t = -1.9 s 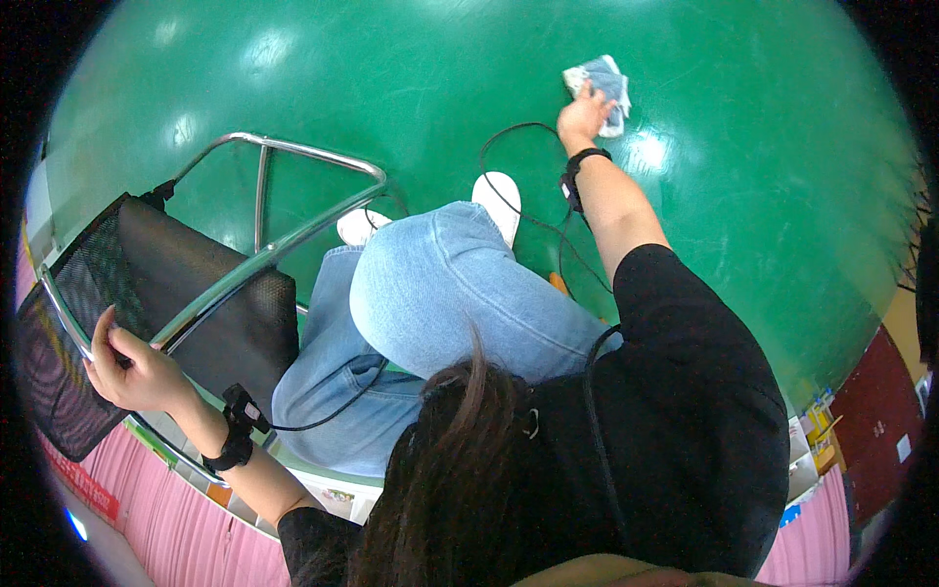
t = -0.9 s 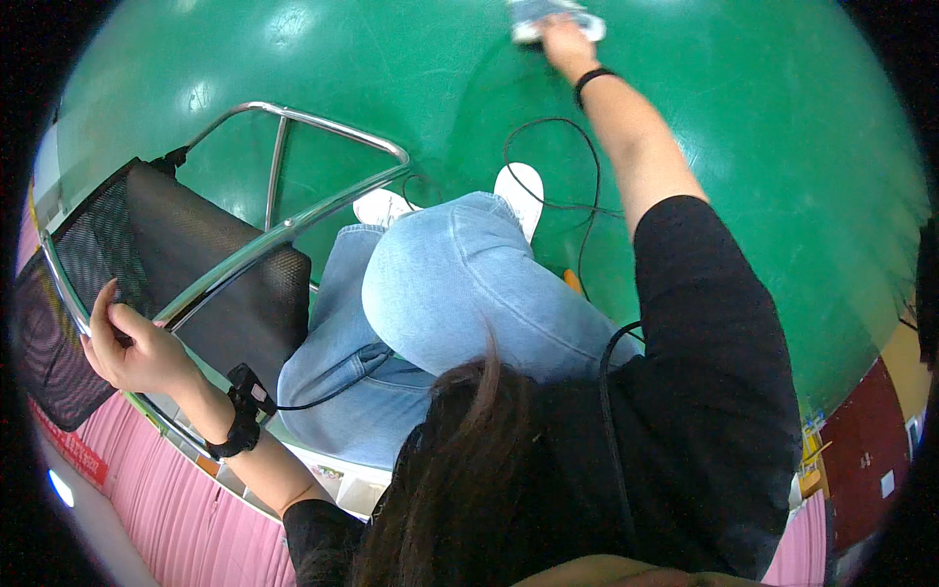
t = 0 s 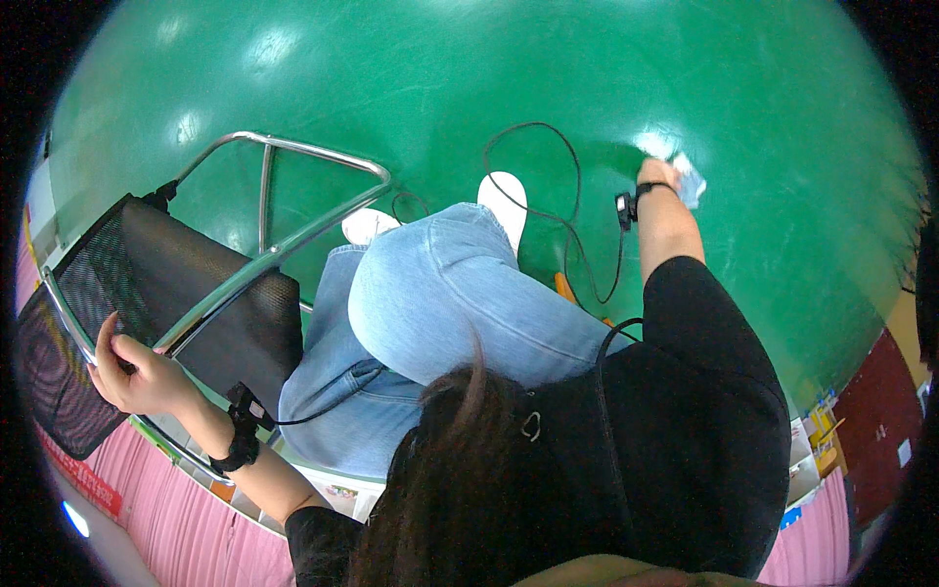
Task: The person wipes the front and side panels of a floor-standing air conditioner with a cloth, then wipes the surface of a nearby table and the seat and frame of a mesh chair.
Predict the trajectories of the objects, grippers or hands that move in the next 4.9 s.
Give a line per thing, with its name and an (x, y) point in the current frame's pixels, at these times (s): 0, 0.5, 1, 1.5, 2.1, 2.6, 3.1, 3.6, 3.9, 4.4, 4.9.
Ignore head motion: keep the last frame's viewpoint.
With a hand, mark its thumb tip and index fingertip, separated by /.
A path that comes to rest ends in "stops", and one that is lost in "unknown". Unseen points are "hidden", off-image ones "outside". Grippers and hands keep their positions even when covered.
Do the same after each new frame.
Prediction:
blue and white cloth: (678, 172) (467, 83) (570, 31) (695, 224) (702, 137) (480, 83) (450, 91) (689, 109) (685, 226) (715, 134) (448, 77)
black mesh chair with chrome frame: (201, 298) (209, 255) (204, 277) (203, 288) (210, 266) (200, 284) (196, 295) (199, 283) (196, 290) (201, 265) (196, 277)
left hand: (112, 340)/(111, 317) (119, 330)/(119, 308) (115, 318)/(115, 298) (119, 326)/(118, 305) (123, 305)/(122, 282) (114, 328)/(113, 306) (118, 325)/(118, 304) (115, 331)/(113, 308) stops
right hand: (651, 164)/(659, 162) (444, 123)/(437, 113) (581, 59)/(567, 37) (657, 230)/(663, 228) (673, 134)/(697, 135) (469, 132)/(470, 96) (479, 119)/(463, 101) (654, 116)/(674, 109) (667, 209)/(686, 222) (657, 100)/(680, 125) (450, 125)/(442, 99)

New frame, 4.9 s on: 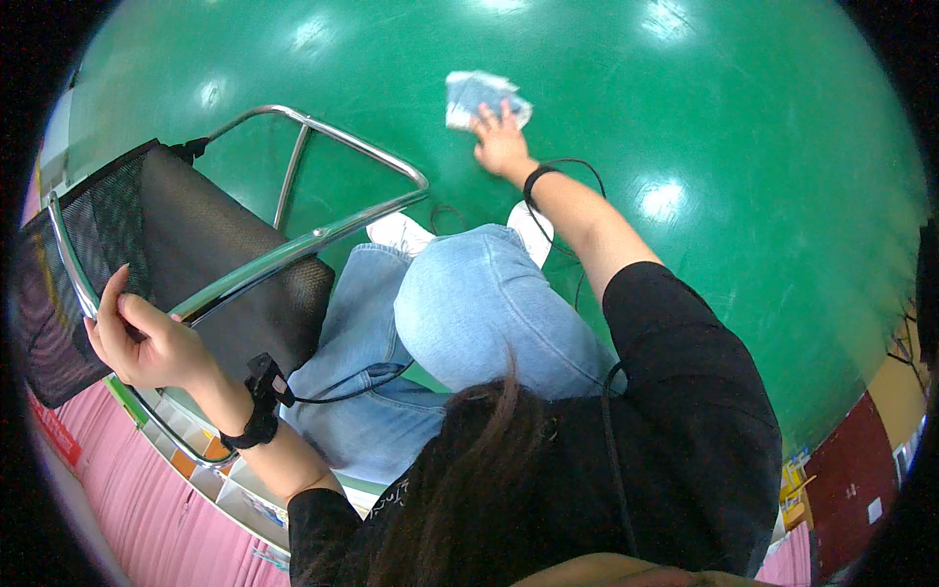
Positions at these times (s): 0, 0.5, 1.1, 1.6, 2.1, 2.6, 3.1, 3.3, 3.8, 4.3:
blue and white cloth: (484, 100) (483, 72) (649, 77) (470, 139) (485, 139) (665, 104) (679, 179) (679, 181) (601, 145) (573, 90)
black mesh chair with chrome frame: (225, 257) (225, 256) (225, 249) (218, 262) (220, 262) (220, 258) (223, 256) (223, 256) (236, 285) (219, 339)
left hand: (115, 299)/(117, 269) (115, 296)/(119, 265) (112, 304)/(116, 273) (115, 306)/(119, 279) (118, 301)/(123, 276) (118, 300)/(123, 273) (116, 302)/(121, 274) (116, 299)/(119, 272) (121, 286)/(123, 267) (174, 292)/(167, 272)
right hand: (479, 147)/(474, 120) (503, 91)/(495, 81) (600, 81)/(636, 72) (485, 185)/(473, 153) (515, 158)/(504, 148) (645, 125)/(660, 107) (654, 192)/(665, 182) (653, 177)/(663, 177) (591, 168)/(591, 157) (588, 125)/(587, 103)

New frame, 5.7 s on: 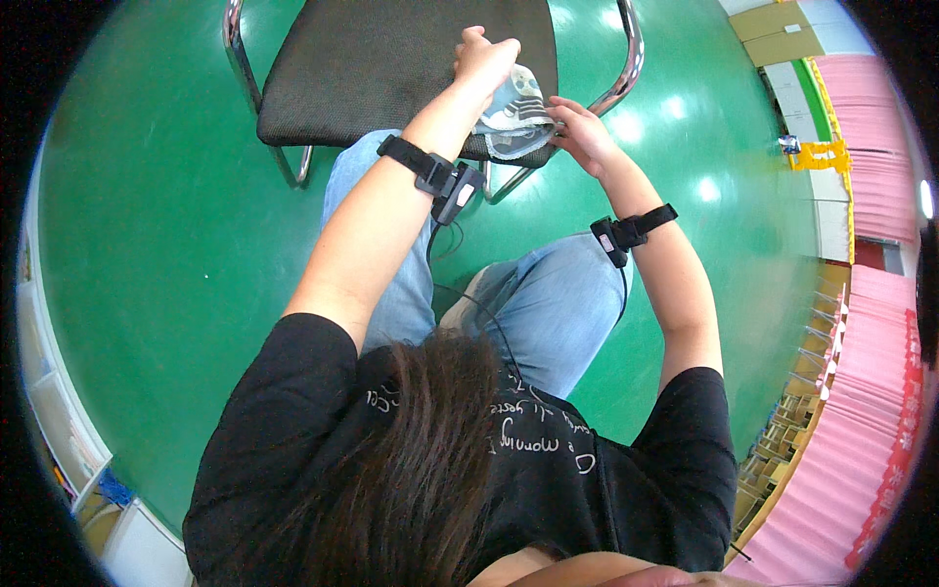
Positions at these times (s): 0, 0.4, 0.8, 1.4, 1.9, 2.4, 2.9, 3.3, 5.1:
blue and white cloth: (515, 113) (506, 111) (493, 77) (493, 77) (493, 77) (493, 77) (493, 77) hidden hidden
black mesh chair with chrome frame: (403, 62) (403, 62) (419, 60) (405, 54) (403, 37) (403, 37) (403, 37) (403, 37) hidden
left hand: (508, 51)/(473, 30) (519, 59)/(521, 55) (623, 53)/(632, 55) (614, 87)/(617, 91) outside (625, 87)/(630, 99) (640, 88)/(630, 94) outside/(673, 3) unknown
right hand: (551, 107)/(546, 99) (583, 110)/(581, 102) (579, 83)/(578, 79) (596, 201)/(593, 189) (741, 295)/(733, 287) (711, 358)/(705, 353) (697, 339)/(688, 347) (759, 180)/(753, 180) unknown

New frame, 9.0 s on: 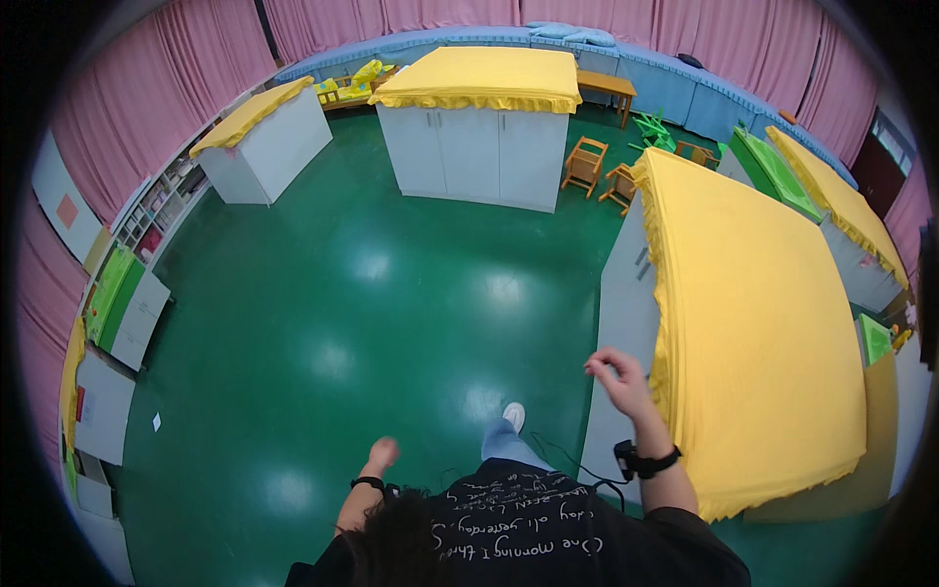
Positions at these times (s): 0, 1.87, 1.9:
left hand: (395, 444)/(396, 444) (584, 144)/(587, 148) (587, 143)/(590, 146)
right hand: (593, 368)/(592, 370) (662, 83)/(660, 82) (665, 85)/(663, 85)

